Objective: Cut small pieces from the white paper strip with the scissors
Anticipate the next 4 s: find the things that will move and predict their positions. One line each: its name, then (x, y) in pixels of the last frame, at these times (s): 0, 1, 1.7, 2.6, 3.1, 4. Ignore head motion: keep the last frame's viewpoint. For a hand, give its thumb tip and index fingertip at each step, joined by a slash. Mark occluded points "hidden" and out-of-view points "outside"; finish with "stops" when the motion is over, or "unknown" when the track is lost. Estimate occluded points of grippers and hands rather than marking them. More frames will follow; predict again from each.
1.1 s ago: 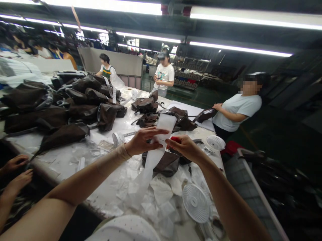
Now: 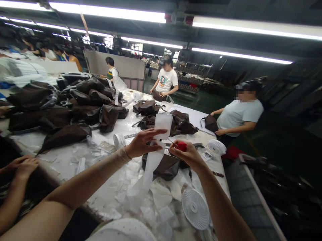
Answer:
red-handled scissors: (180, 145) (186, 130) (189, 128) (183, 145) (179, 142) (174, 143)
left hand: (163, 149)/(167, 131) (163, 147)/(164, 149) (162, 150)/(160, 129) (166, 147)/(170, 130) (167, 148)/(172, 132) (170, 150)/(175, 134)
right hand: (168, 148)/(170, 149) (173, 131)/(174, 133) (176, 125)/(176, 128) (177, 144)/(173, 151) (172, 144)/(174, 152) (164, 147)/(178, 152)

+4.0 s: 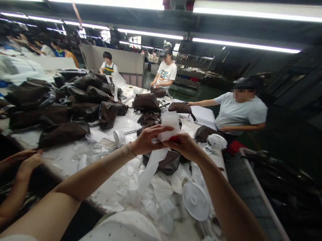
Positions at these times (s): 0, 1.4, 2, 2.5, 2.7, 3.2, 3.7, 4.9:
white paper strip: (160, 149) (160, 152) (162, 147) (160, 142) (162, 141) (159, 140) (158, 141) (160, 146)
red-handled scissors: (173, 139) (187, 127) (187, 122) (191, 139) (183, 144) (178, 142) (185, 140) (175, 138)
left hand: (169, 146)/(174, 130) (164, 143)/(165, 145) (166, 145)/(173, 132) (165, 138)/(169, 126) (167, 133)/(173, 125) (166, 135)/(170, 122) (164, 139)/(170, 123) (168, 145)/(177, 128)
right hand: (163, 142)/(177, 148) (179, 124)/(177, 125) (174, 123)/(180, 118) (179, 138)/(185, 141) (168, 142)/(177, 145) (166, 139)/(172, 144) (180, 140)/(178, 146) (168, 140)/(174, 147)

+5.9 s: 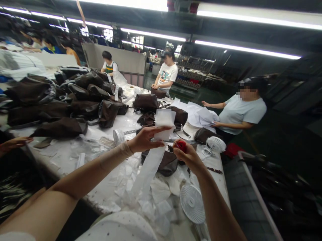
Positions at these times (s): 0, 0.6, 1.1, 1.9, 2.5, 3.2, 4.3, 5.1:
white paper strip: (157, 148) (162, 144) (162, 148) (158, 147) (160, 145) (161, 146) (164, 146) (159, 148)
red-handled scissors: (179, 145) (189, 135) (184, 132) (187, 134) (181, 147) (179, 145) (175, 144) (181, 149)
left hand: (165, 146)/(172, 127) (165, 153)/(168, 146) (165, 155)/(171, 145) (165, 146)/(168, 134) (166, 149)/(172, 133) (166, 151)/(173, 134) (169, 154)/(177, 136) (165, 150)/(170, 131)
right hand: (172, 146)/(173, 146) (175, 137)/(179, 138) (171, 132)/(177, 137) (183, 129)/(178, 134) (176, 146)/(173, 155) (174, 146)/(172, 155) (166, 147)/(174, 156) (171, 153)/(175, 152)

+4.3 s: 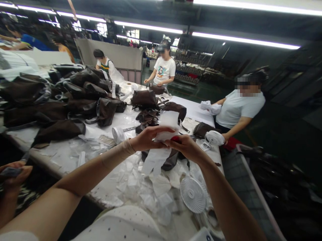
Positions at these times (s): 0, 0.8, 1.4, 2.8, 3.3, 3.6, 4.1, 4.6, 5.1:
red-handled scissors: (174, 139) (180, 143) (184, 140) (181, 122) (185, 144) (183, 141) (179, 139) (187, 137) (172, 147)
left hand: (168, 148)/(175, 131) (164, 145)/(168, 126) (160, 142)/(165, 130) (164, 140)/(169, 130) (162, 142)/(166, 124) (162, 142)/(167, 125) (165, 143)/(170, 124) (165, 141)/(167, 121) (164, 138)/(167, 120)
right hand: (165, 142)/(173, 151) (170, 148)/(174, 146) (170, 141)/(172, 143) (169, 122)/(174, 118) (180, 143)/(177, 152) (177, 141)/(174, 150) (172, 139)/(171, 149) (175, 138)/(176, 141) (159, 149)/(164, 154)

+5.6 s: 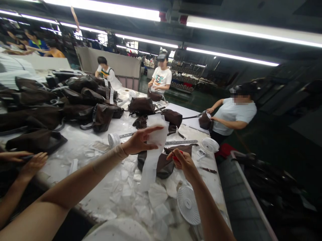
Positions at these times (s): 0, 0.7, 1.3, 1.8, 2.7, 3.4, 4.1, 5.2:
white paper strip: (154, 147) (157, 144) (159, 146) (158, 146) (158, 149) (159, 148) (159, 150) (148, 153)
red-handled scissors: (175, 157) (177, 150) (176, 149) (174, 148) (170, 148) (167, 148) (178, 155) hidden
left hand: (159, 148)/(162, 127) (159, 151)/(166, 129) (160, 152)/(167, 130) (161, 153)/(170, 132) (161, 154)/(171, 133) (163, 156)/(173, 134) (158, 156)/(162, 133) (149, 159)/(151, 139)
right hand: (175, 148)/(169, 159) (170, 147)/(173, 160) (169, 146)/(173, 160) (165, 149)/(172, 160) (160, 151)/(168, 159) (157, 151)/(164, 158) (163, 154)/(169, 159) unknown

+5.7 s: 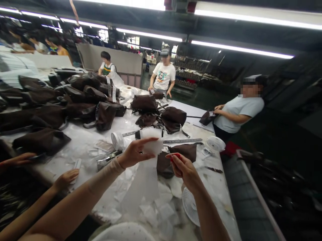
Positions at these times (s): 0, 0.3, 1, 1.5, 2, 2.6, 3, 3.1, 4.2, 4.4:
white paper strip: (148, 161) (150, 155) (154, 148) (156, 148) (158, 147) (158, 147) (159, 149) (159, 149) (160, 146) (161, 147)
red-handled scissors: (174, 157) (178, 155) (176, 150) stops
left hand: (155, 156)/(157, 138) (157, 155)/(158, 132) (159, 156)/(162, 132) (159, 159)/(165, 134) (161, 159)/(167, 131) (162, 160)/(168, 131) stops
right hand: (174, 155)/(168, 158) (175, 157)/(171, 162) (171, 153)/(167, 159) (168, 155)/(166, 160) (169, 153)/(168, 160) (169, 154)/(168, 160) (166, 155)/(172, 161) (166, 156)/(174, 160) stops

